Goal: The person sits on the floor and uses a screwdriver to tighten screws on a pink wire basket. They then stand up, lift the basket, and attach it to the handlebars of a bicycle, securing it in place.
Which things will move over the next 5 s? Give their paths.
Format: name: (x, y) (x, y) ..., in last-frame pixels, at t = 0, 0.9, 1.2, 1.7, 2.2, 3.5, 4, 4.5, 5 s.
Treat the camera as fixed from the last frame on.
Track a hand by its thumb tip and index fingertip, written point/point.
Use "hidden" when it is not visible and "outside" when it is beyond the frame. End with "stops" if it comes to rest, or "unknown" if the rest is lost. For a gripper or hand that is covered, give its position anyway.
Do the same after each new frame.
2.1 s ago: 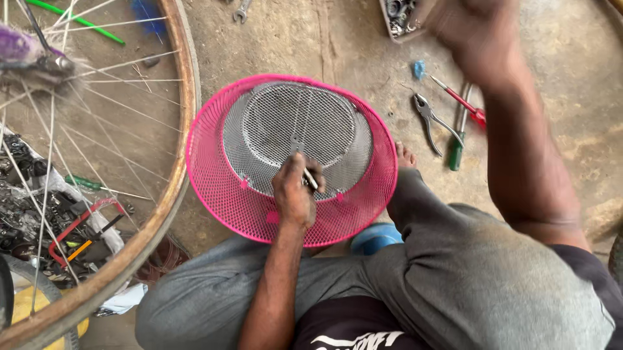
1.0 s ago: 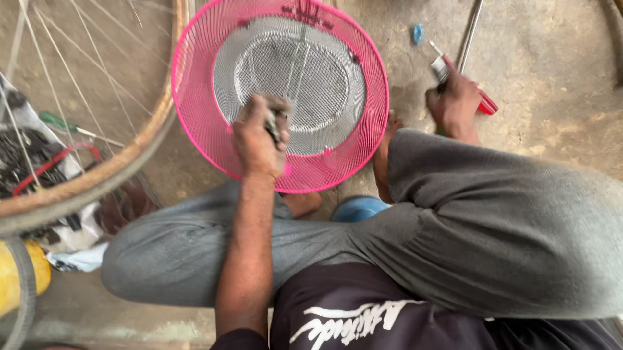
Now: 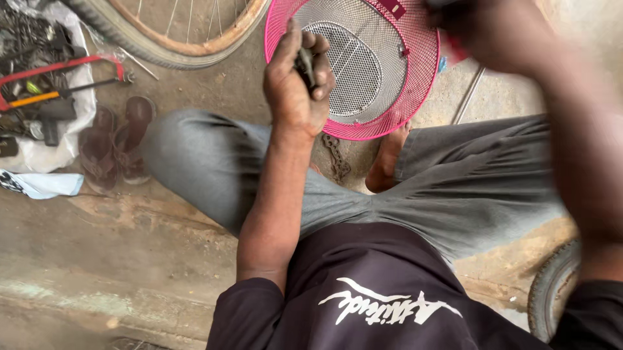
red-handled screwdriver: (456, 49) (363, 53) stops
handful of screws and washers: (306, 66) (327, 48) (333, 54) (347, 52) (348, 29) (333, 28) (349, 25) (346, 17) (345, 9)
small metal bracket plate: hidden (334, 50) (347, 54) (366, 24) (358, 5) (346, 59) stops
left hand: (286, 28)/(306, 43) (306, 15)/(329, 14) (296, 32)/(345, 18) (303, 38)/(349, 17) (308, 10)/(352, 1) (338, 21)/(345, 29) (341, 9)/(351, 19) outside/(347, 23) (343, 5)/(346, 28)

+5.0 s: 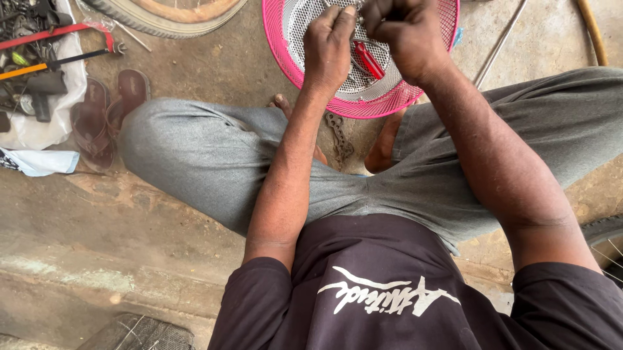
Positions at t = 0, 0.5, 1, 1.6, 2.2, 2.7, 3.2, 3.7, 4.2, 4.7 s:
pink wire basket: (360, 45) (360, 45) (360, 45) (360, 45) (360, 45) (360, 45) (360, 45) (360, 45) (360, 45) outside
handful of screws and washers: (350, 14) (357, 25) (354, 20) (344, 20) (351, 13) hidden hidden hidden hidden hidden
left hand: (349, 7)/(352, 33) (349, 13)/(346, 43) (348, 10)/(346, 38) outside (335, 1)/outside (351, 9)/outside (363, 7)/outside (360, 18)/outside (307, 15)/(256, 3) (334, 39)/(331, 30)
right hand: (369, 17)/(367, 18) (367, 28)/(369, 19) (361, 22)/(362, 29) (366, 16)/(358, 10) (361, 13)/(355, 6) (354, 22)/(357, 12) (361, 0)/outside outside outside outside

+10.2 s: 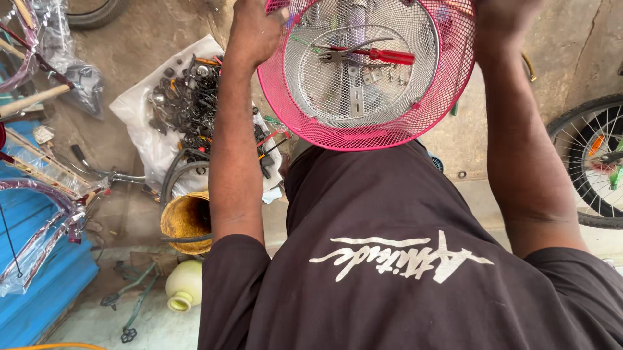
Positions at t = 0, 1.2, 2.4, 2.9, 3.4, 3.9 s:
pink wire basket: (364, 60) (265, 147) (365, 60) (367, 49) (375, 49) (372, 41)
left hand: (289, 8)/outside (230, 197)/(225, 190) (282, 40)/(277, 33) (289, 25)/(288, 17) outside outside
right hand: outside (356, 87)/(357, 89) (455, 46)/(456, 40) (483, 59)/(462, 64) (473, 59)/(468, 67) (472, 40)/(478, 26)

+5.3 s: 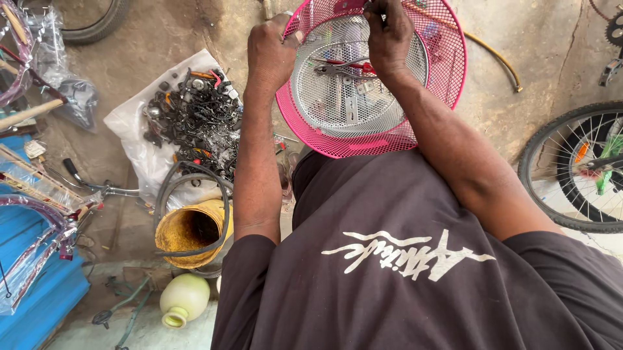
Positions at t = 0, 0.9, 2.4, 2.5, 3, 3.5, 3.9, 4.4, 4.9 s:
pink wire basket: (370, 73) (367, 69) (359, 73) (357, 72) (356, 76) (354, 77) stops
left hand: (301, 33)/(295, 24) (371, 22)/(378, 18) (361, 3)/(366, 10) (361, 2)/(365, 7) (360, 10)/(365, 12) (359, 11)/(364, 13) (358, 16)/(363, 18) (355, 15)/(356, 16) (355, 15)/(359, 14)
right hand: (367, 5)/(372, 5) outside outside outside outside outside outside outside outside

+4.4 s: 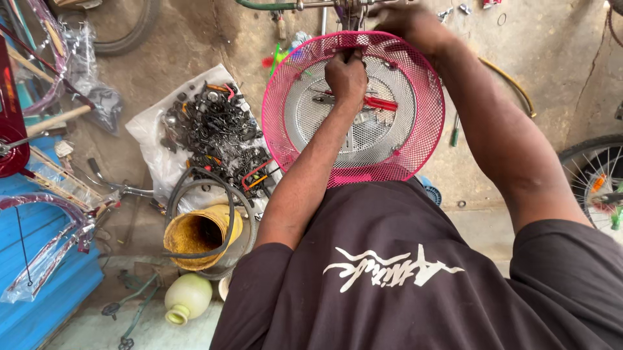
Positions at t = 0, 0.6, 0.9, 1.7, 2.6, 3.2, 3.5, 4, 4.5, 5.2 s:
left hand: (358, 48)/(360, 48) (359, 48)/(362, 47) (362, 47)/(366, 52) (355, 53)/(362, 49) (358, 53)/(365, 48) (365, 52)/(371, 48) (366, 52)/(372, 48) (373, 46)/(377, 51) (325, 65)/(334, 63) (322, 78)/(321, 73)
right hand: (378, 29)/(370, 24) (373, 25)/(365, 22) (374, 45)/(371, 35) (351, 40)/(351, 30) (355, 34)/(354, 30) (365, 37)/(362, 35) (373, 33)/(372, 33) (476, 61)/(474, 65) (342, 94)/(336, 90) (335, 96)/(338, 95)

